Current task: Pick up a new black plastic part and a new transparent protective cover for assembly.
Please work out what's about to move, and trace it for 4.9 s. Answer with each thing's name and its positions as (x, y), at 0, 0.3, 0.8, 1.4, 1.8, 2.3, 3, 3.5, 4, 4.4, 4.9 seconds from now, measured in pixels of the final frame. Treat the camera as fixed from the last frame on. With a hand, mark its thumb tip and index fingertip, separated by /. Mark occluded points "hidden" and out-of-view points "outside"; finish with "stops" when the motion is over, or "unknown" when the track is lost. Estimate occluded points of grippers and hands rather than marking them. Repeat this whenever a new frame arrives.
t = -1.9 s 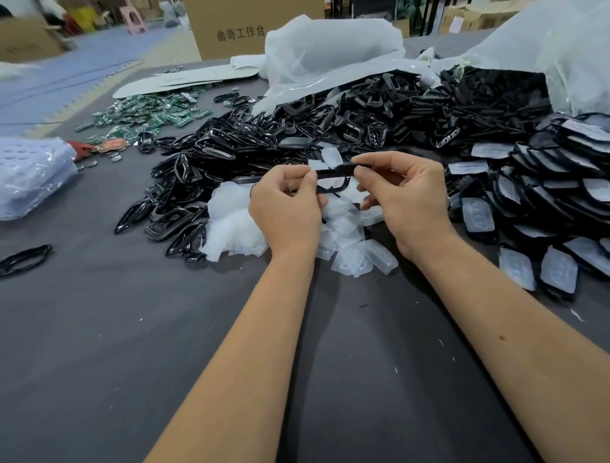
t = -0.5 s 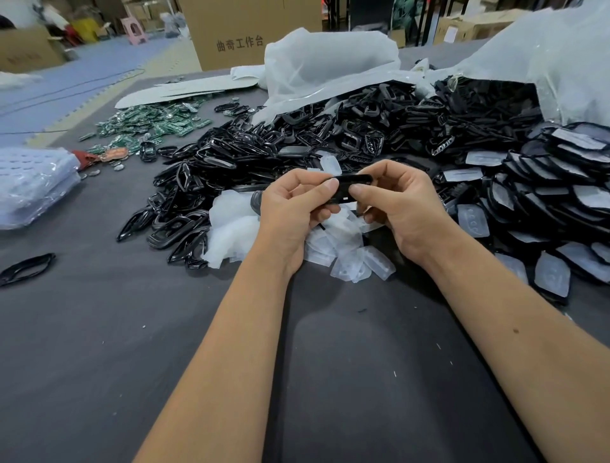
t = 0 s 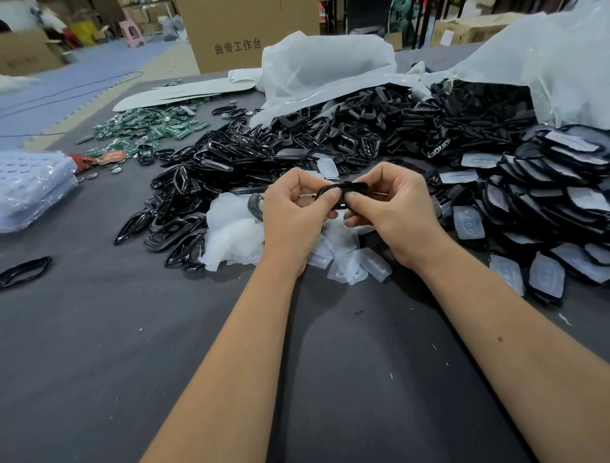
black plastic key fob shell: (342, 193) (322, 189) (300, 183) (294, 179) (288, 175) (322, 184) (325, 188) (330, 191) (333, 193) (333, 190) (339, 191)
translucent silicone cover: hidden hidden hidden (322, 239) (336, 180) (347, 182) (331, 189) (332, 192) (336, 194) stops
left hand: (335, 195)/(327, 193) (315, 190)/(306, 188) (293, 181)/(285, 185) (287, 179)/(278, 182) (278, 174)/(270, 174) (313, 192)/(312, 182) (310, 195)/(323, 178) (321, 194)/(330, 180) (327, 198)/(330, 183) (324, 197)/(327, 183) (333, 197)/(329, 187)
right hand: (348, 200)/(356, 195) (331, 205)/(356, 188) (331, 272)/(341, 265) (305, 255)/(314, 242) (344, 183)/(343, 184) (352, 182)/(346, 177) (346, 180)/(343, 180) (344, 182)/(354, 189) (347, 180)/(356, 189) (347, 179)/(362, 182) (347, 183)/(352, 187)

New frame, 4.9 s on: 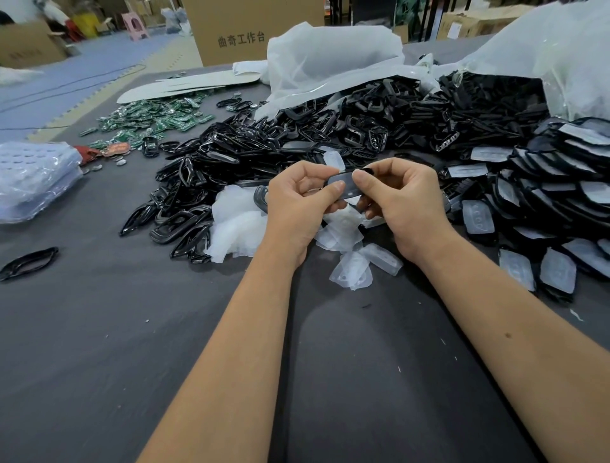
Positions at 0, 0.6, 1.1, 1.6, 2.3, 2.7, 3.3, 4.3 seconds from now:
black plastic key fob shell: (346, 184) (347, 187) (347, 186) (342, 189) (331, 182) (344, 165) (341, 168) (349, 181)
translucent silicone cover: (347, 185) (346, 189) (347, 187) (344, 190) (334, 182) hidden hidden (351, 181)
left hand: (340, 189)/(337, 179) (339, 188)/(334, 184) (334, 187)/(335, 181) (336, 191)/(332, 181) (324, 186)/(322, 176) (327, 171)/(335, 170) (329, 173)/(332, 169) (340, 186)/(338, 176)
right hand: (354, 175)/(359, 180) (351, 183)/(353, 182) (356, 183)/(355, 180) (353, 187)/(354, 190) (355, 197)/(340, 170) (351, 178)/(352, 174) (351, 191)/(354, 168) (365, 173)/(364, 172)

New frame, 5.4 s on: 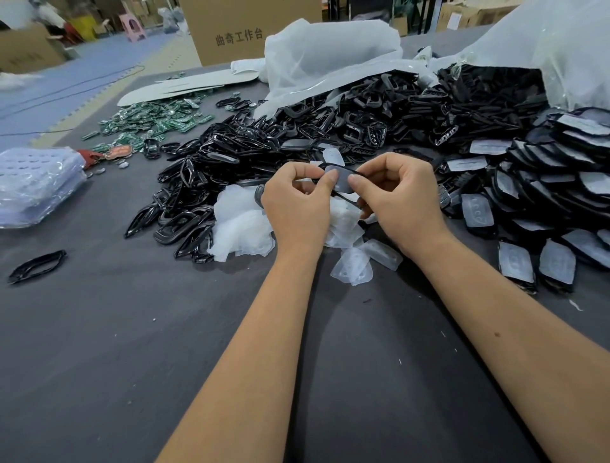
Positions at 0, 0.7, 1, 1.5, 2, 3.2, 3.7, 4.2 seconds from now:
black plastic key fob shell: (339, 179) (344, 180) (344, 182) (345, 181) (339, 179) (334, 162) (339, 163) (342, 183)
left hand: (332, 172)/(324, 178) (337, 177)/(325, 173) (340, 178)/(328, 178) (328, 176)/(330, 177) (330, 182)/(328, 173) (324, 164)/(326, 162) (329, 168)/(327, 169) (337, 180)/(330, 172)
right hand: (353, 178)/(357, 180) (360, 175)/(361, 175) (357, 176)/(359, 178) (360, 178)/(361, 176) (353, 189)/(351, 164) (354, 179)/(347, 162) (359, 182)/(357, 162) (374, 171)/(362, 162)

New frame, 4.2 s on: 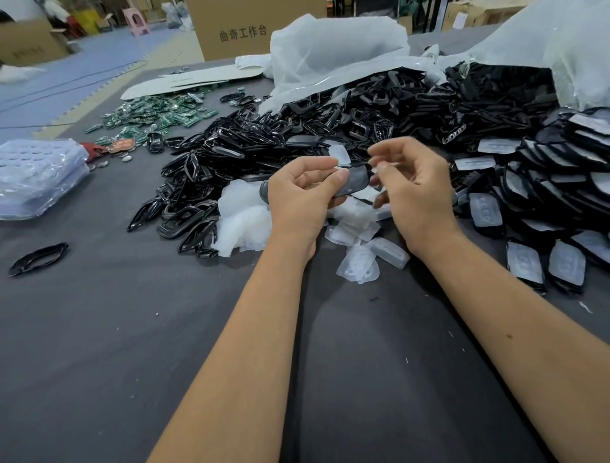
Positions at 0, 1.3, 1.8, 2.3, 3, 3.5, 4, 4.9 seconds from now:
black plastic key fob shell: (349, 179) (354, 172) (350, 175) (350, 175) (350, 176) (351, 178) (332, 172) (341, 159)
translucent silicone cover: (352, 179) (354, 173) (350, 175) (351, 175) (353, 176) (354, 179) (335, 172) hidden
left hand: (344, 176)/(337, 168) (343, 171)/(333, 174) (337, 170)/(332, 176) (337, 171)/(332, 178) (339, 176)/(335, 168) (342, 177)/(337, 170) (324, 177)/(318, 173) (335, 164)/(337, 169)
right hand: (382, 168)/(370, 158) (365, 166)/(370, 171) (360, 170)/(366, 173) (363, 170)/(366, 175) (374, 169)/(363, 170) (369, 171)/(364, 172) (343, 187)/(341, 162) (363, 174)/(358, 161)

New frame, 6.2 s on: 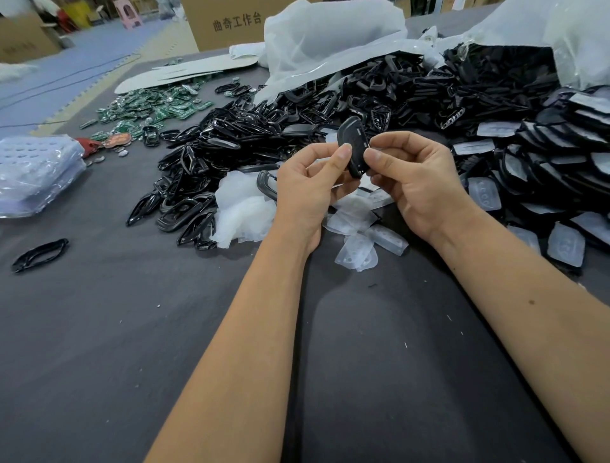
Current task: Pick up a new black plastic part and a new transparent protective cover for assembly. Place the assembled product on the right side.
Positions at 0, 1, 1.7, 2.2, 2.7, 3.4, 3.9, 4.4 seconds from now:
black plastic key fob shell: (354, 146) (353, 160) (561, 95) hidden hidden hidden hidden hidden
black plastic key fob shell: hidden hidden hidden hidden hidden hidden (312, 173) (328, 174)
small black button insert: hidden hidden hidden hidden hidden hidden (409, 158) (350, 163)
left hand: (346, 152)/(348, 158) (339, 164)/(338, 158) (533, 101)/(538, 86) (492, 146)/(516, 136) (349, 146)/(352, 132) (344, 147)/(339, 143) (302, 189)/(313, 148) (308, 160)/(307, 161)
right hand: (368, 157)/(371, 144) (369, 169)/(361, 159) (604, 88)/(565, 80) (590, 57)/(572, 77) (418, 138)/(408, 130) (391, 199)/(398, 173) (414, 148)/(407, 155) (362, 170)/(361, 156)

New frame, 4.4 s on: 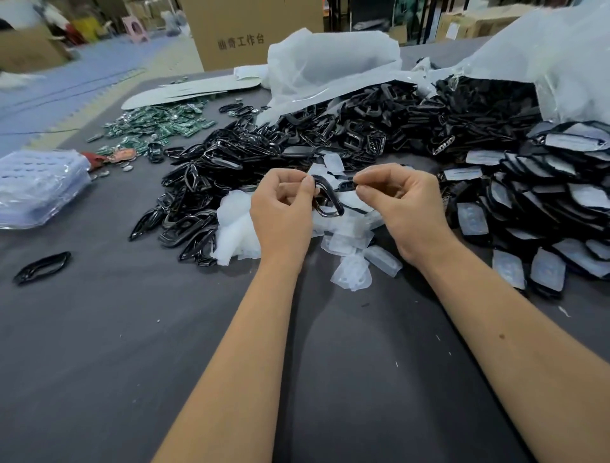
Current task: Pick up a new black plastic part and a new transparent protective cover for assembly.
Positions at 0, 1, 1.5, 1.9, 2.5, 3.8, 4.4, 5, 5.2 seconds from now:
black plastic key fob shell: (326, 196) (342, 196) (343, 195) (346, 198) (343, 195) (328, 199) (324, 188) (333, 188) (329, 193)
small black button insert: (347, 186) (346, 198) (347, 199) (347, 200) (344, 199) (332, 199) (328, 187) (336, 187) (334, 192)
translucent silicone cover: hidden hidden hidden hidden hidden hidden (345, 207) (361, 190) (359, 184)
left hand: (307, 181)/(306, 183) (331, 202)/(337, 191) (337, 204)/(336, 194) (338, 202)/(338, 193) (336, 204)/(336, 193) (322, 203)/(321, 199) (318, 196)/(313, 192) (328, 198)/(328, 183) (328, 201)/(332, 188)
right hand: (358, 192)/(357, 179) (356, 192)/(362, 187) (349, 198)/(353, 191) (348, 200)/(355, 200) (348, 198)/(357, 193) (356, 192)/(351, 189) (360, 190)/(349, 201) (360, 188)/(363, 181) (366, 177)/(367, 176)

